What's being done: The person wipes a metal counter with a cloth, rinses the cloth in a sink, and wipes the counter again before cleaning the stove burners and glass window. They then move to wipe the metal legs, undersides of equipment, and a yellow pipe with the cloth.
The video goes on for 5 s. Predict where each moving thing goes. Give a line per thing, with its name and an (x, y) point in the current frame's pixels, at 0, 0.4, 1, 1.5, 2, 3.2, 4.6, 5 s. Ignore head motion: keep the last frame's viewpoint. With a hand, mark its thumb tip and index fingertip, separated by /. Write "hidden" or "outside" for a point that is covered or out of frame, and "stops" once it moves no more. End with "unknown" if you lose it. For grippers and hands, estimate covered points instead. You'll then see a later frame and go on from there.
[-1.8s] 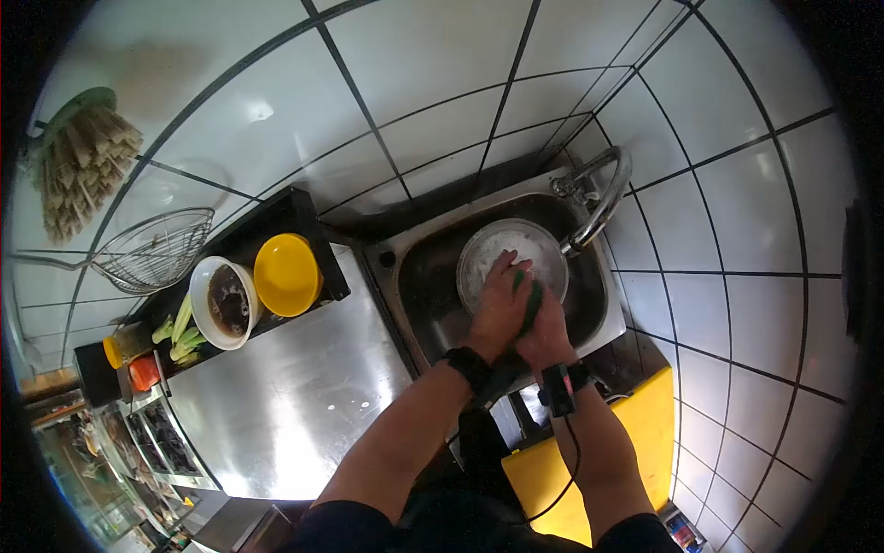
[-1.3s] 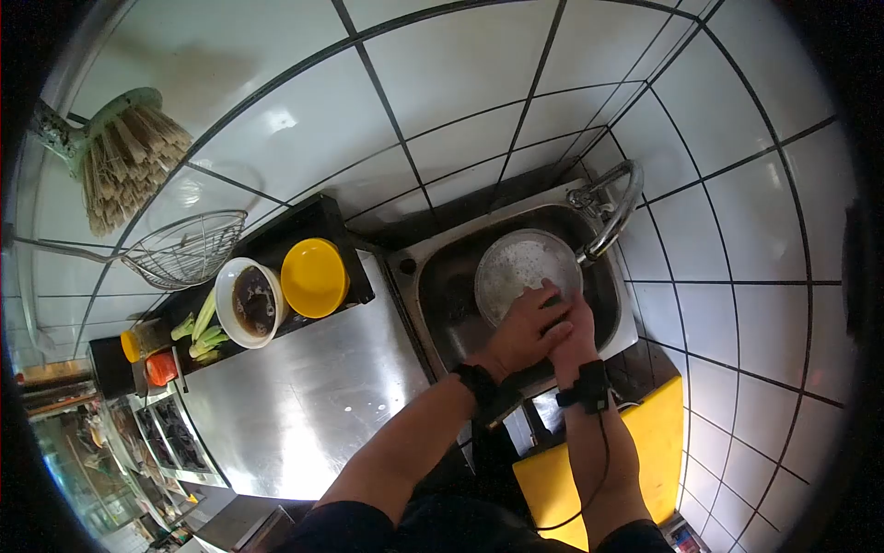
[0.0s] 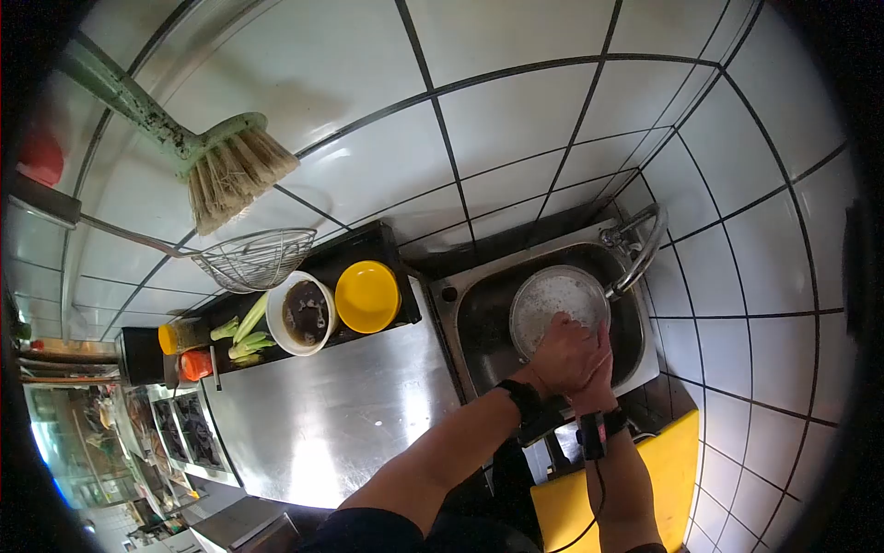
green cloth: hidden hidden hidden hidden hidden (367, 35) (372, 517) (346, 431)
left hand: (598, 351)/(587, 346) (599, 336)/(592, 335) (601, 351)/(600, 350) (601, 357)/(595, 360) (586, 370)/(587, 358) (487, 447)/(483, 411) (361, 492)/(387, 495) (374, 428)/(364, 403)
right hand: (605, 324)/(558, 318) (598, 326)/(567, 319) (593, 333)/(564, 327) (583, 340)/(559, 336) (584, 351)/(565, 347) (371, 146)/(284, 108) (392, 549)/(376, 530) outside

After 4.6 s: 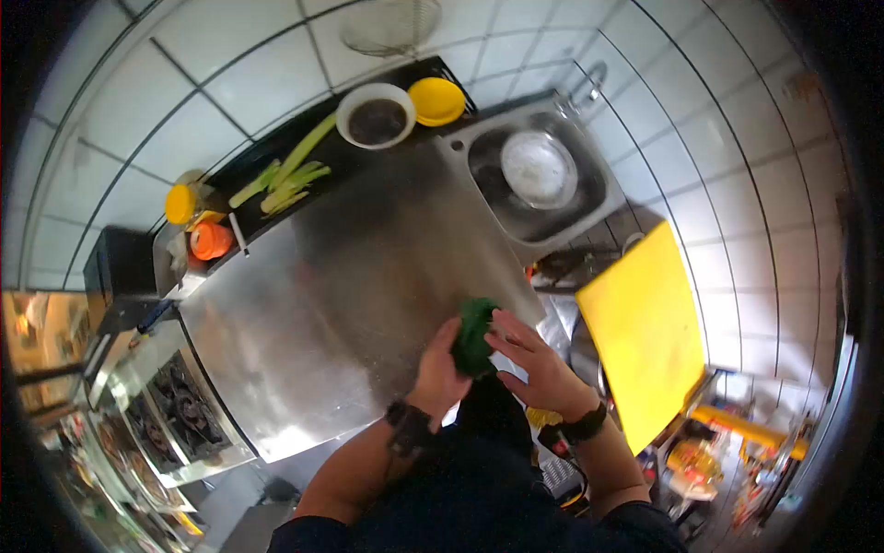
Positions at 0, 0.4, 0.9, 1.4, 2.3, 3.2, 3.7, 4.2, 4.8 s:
green cloth: (474, 336) (398, 278) (410, 372) (496, 437) (568, 317) (564, 304) (546, 310) (572, 290) (559, 287)
left hand: (450, 313)/(476, 309) (427, 264)/(415, 233) (420, 394)/(417, 359) (497, 453)/(498, 432) (453, 411)/(450, 398) (456, 384)/(458, 373) (453, 385)/(455, 375) (448, 384)/(449, 374) (447, 382)/(446, 371)
right hand: (510, 367)/(493, 334) (553, 436)/(557, 411) (543, 478)/(551, 463) (493, 438)/(482, 430) (548, 324)/(558, 318) (557, 307)/(576, 296) (559, 315)/(565, 305) (567, 290)/(586, 295) (560, 290)/(579, 291)

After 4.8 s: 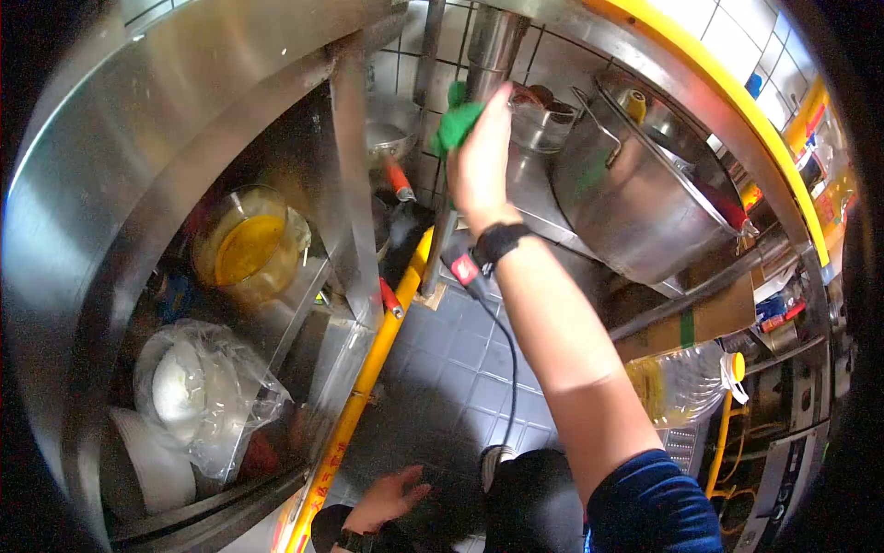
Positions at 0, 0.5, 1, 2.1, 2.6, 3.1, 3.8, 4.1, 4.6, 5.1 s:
green cloth: (457, 122) (462, 189) (551, 224) (454, 256) (501, 270) (470, 274) (576, 311) (454, 262) (580, 297) (573, 274)
left hand: (428, 488)/(418, 470) (426, 491)/(416, 473) (429, 487)/(421, 466) (426, 476)/(415, 457) (431, 468)/(420, 451) (421, 474)/(408, 455) (422, 477)/(411, 460) (428, 473)/(417, 453) (421, 473)/(414, 455) (417, 478)/(408, 461)
right hand: (466, 131)/(494, 87) (453, 221)/(446, 188) (554, 259)/(550, 233) (452, 285)/(445, 256) (503, 285)/(502, 264) (470, 291)/(472, 264) (570, 325)/(568, 304) (455, 277)/(450, 259) (576, 300)/(589, 288) (568, 281)/(573, 268)

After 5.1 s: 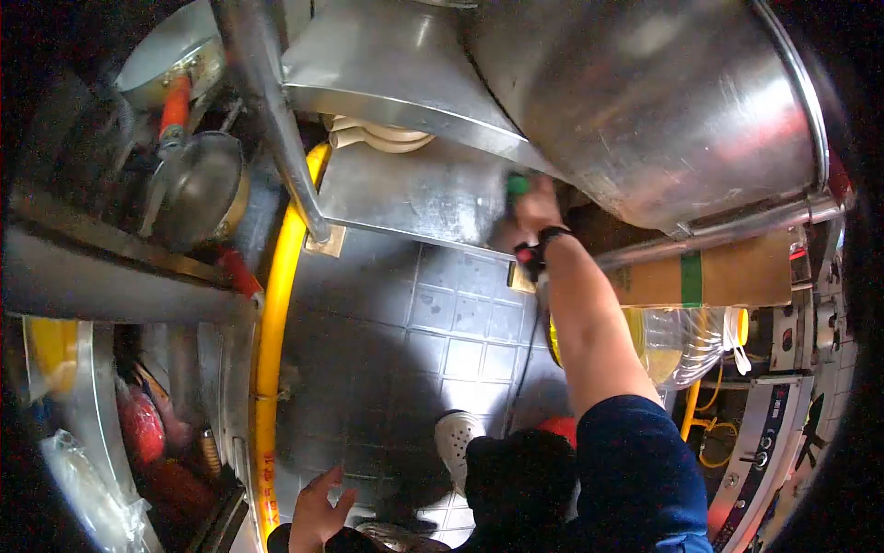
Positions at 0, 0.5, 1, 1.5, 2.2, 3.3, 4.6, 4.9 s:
green cloth: (519, 187) (540, 288) (845, 227) (682, 257) (596, 264) outside hidden hidden
left hand: (353, 496)/(338, 473) (362, 498)/(350, 474) (364, 497)/(354, 470) (356, 506)/(344, 482) (352, 509)/(340, 490) (346, 516)/(337, 497) (351, 529)/(341, 497) (347, 496)/(341, 476)
right hand: (513, 196)/(519, 178) (546, 295)/(547, 291) unknown

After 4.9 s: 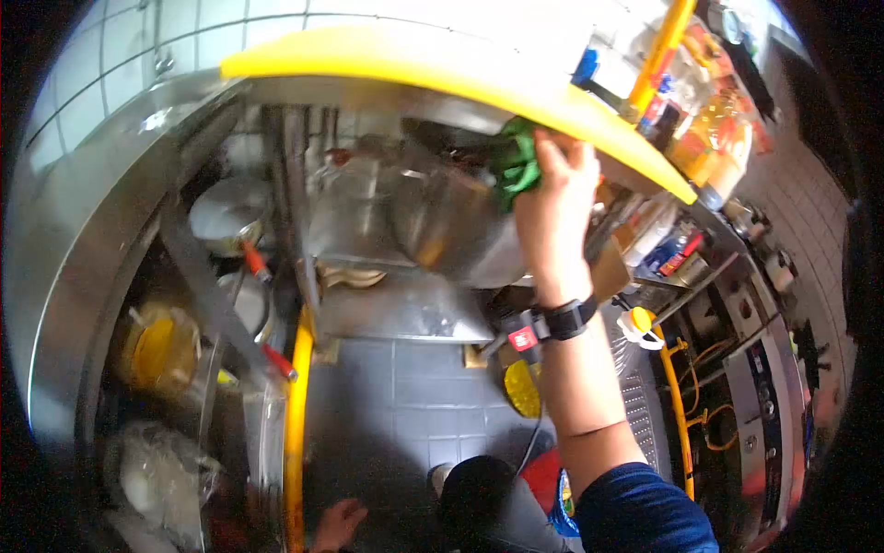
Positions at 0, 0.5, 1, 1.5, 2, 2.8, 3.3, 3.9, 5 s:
green cloth: (517, 160) (207, 268) (199, 302) (212, 312) (197, 298) (208, 319) (194, 298) outside (267, 375)
left hand: (364, 510)/(359, 505) (364, 516)/(353, 505) (366, 522)/(354, 510) (362, 526)/(352, 516) (361, 521)/(354, 511) (357, 523)/(350, 519) (359, 521)/(349, 512) (353, 516)/(342, 508) (356, 532)/(343, 519)
right hand: (541, 178)/(536, 131) (216, 283)/(208, 205) (194, 302)/(197, 254) (208, 316)/(219, 272) (201, 333)/(200, 246) (208, 324)/(219, 272) (192, 301)/(207, 243) unknown

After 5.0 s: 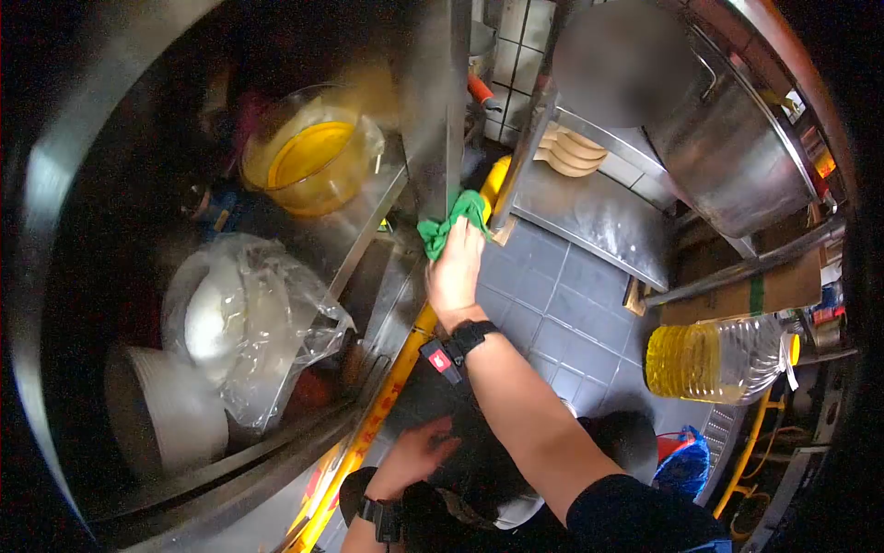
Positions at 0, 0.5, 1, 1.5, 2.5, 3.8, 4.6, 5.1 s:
green cloth: (452, 224) (415, 207) (400, 222) (397, 315) (415, 264) (355, 378) (441, 277) (457, 253)
cleaver with wooden handle: hidden (369, 312) (369, 312) (369, 312) (365, 315) (348, 347) (360, 307) (368, 317)
left hand: (458, 445)/(448, 423) (460, 441)/(449, 423) (453, 447)/(440, 428) (426, 422)/(419, 409) (363, 381)/(341, 366) (365, 411)/(352, 405) (372, 376)/(351, 350) (396, 413)/(377, 391)
right hand: (440, 242)/(460, 207) (431, 238)/(422, 202) (411, 239)/(405, 196) (402, 337)/(398, 324) (424, 281)/(418, 255) (385, 390)/(385, 384) (449, 285)/(448, 278) (426, 261)/(451, 238)

